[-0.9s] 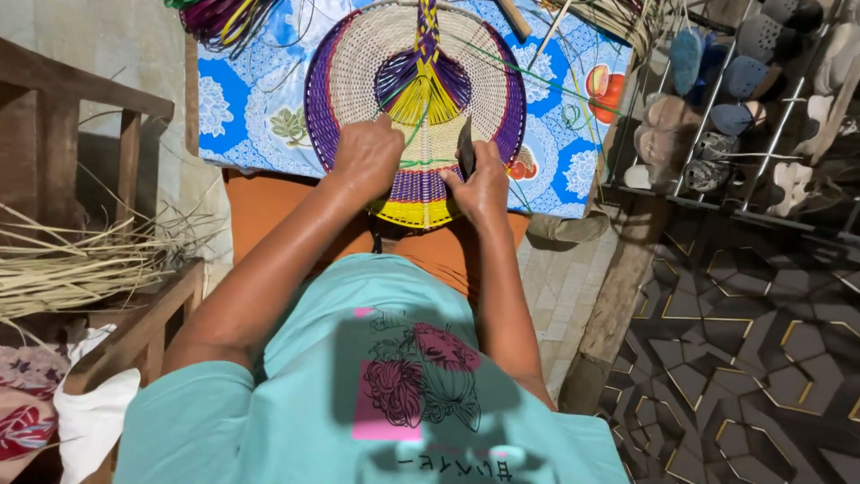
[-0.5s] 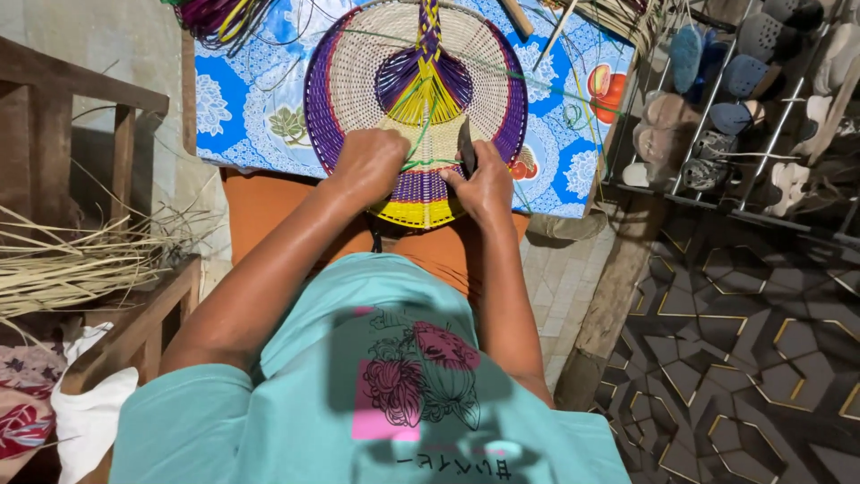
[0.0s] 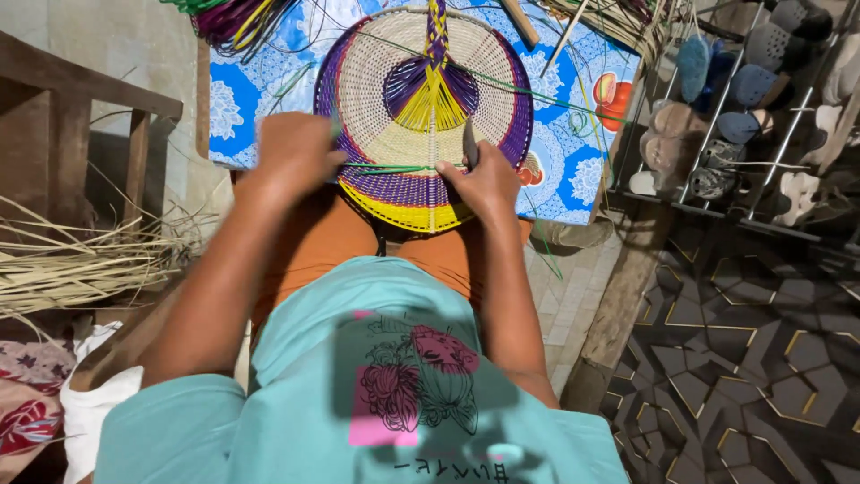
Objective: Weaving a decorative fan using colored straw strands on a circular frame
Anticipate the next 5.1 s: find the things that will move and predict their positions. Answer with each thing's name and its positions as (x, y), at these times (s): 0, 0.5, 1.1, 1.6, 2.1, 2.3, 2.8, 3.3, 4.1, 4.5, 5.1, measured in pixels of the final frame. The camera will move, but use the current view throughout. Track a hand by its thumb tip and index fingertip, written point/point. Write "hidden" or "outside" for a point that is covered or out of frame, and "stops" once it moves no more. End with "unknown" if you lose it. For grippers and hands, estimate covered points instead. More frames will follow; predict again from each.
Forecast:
green straw strand: (360, 167) (419, 133) (416, 137) (409, 147) (394, 168) (415, 150) (327, 158) (409, 168) (420, 152) (327, 166) (415, 156)
left hand: (339, 157)/(323, 152) (409, 165)/(404, 161) (401, 162)/(402, 164) (386, 162)/(388, 167) (380, 167)/(353, 170) (410, 162)/(398, 158) (282, 163)/(265, 169) (395, 171)/(391, 168) (419, 168)/(405, 166) (274, 164)/(262, 167) (409, 167)/(398, 165)
right hand: (440, 171)/(469, 167) (456, 167)/(463, 165) (456, 164)/(462, 166) (456, 165)/(465, 166) (445, 164)/(468, 169) (451, 167)/(467, 170) (446, 167)/(468, 172) (462, 167)/(468, 168) stops

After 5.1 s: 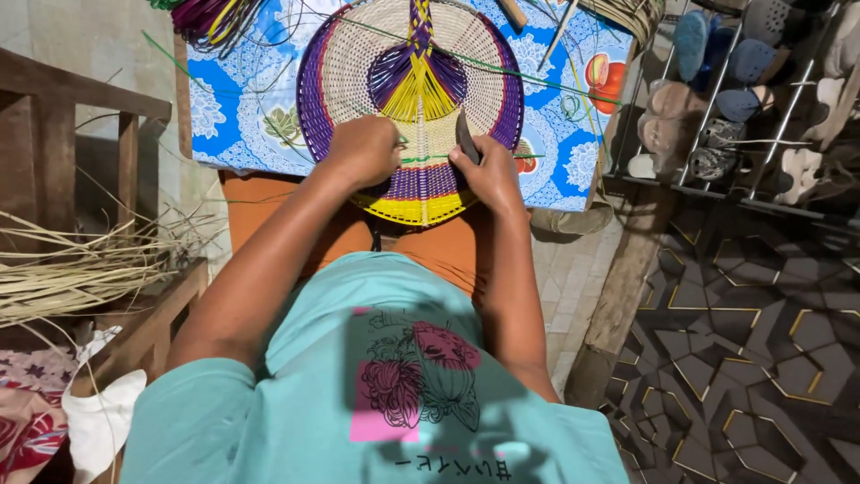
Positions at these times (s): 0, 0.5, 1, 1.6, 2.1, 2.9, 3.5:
green straw strand: (404, 148) (373, 163) (398, 150) (375, 158) (373, 158) (372, 158) (395, 157)
small dark knife: (465, 137) (465, 136) (465, 136) (465, 135) (465, 135) (464, 134) (437, 162)
left hand: (399, 159)/(388, 158) (350, 170)/(334, 173) (390, 157)/(380, 157) (355, 150)/(349, 157) (354, 149)/(351, 156) (353, 149)/(350, 154) (377, 156)/(370, 166)
right hand: (451, 154)/(457, 155) (453, 153)/(457, 152) (451, 152)/(455, 151) (453, 153)/(457, 154) (453, 153)/(458, 154) (451, 152)/(457, 154) (450, 176)/(441, 161)

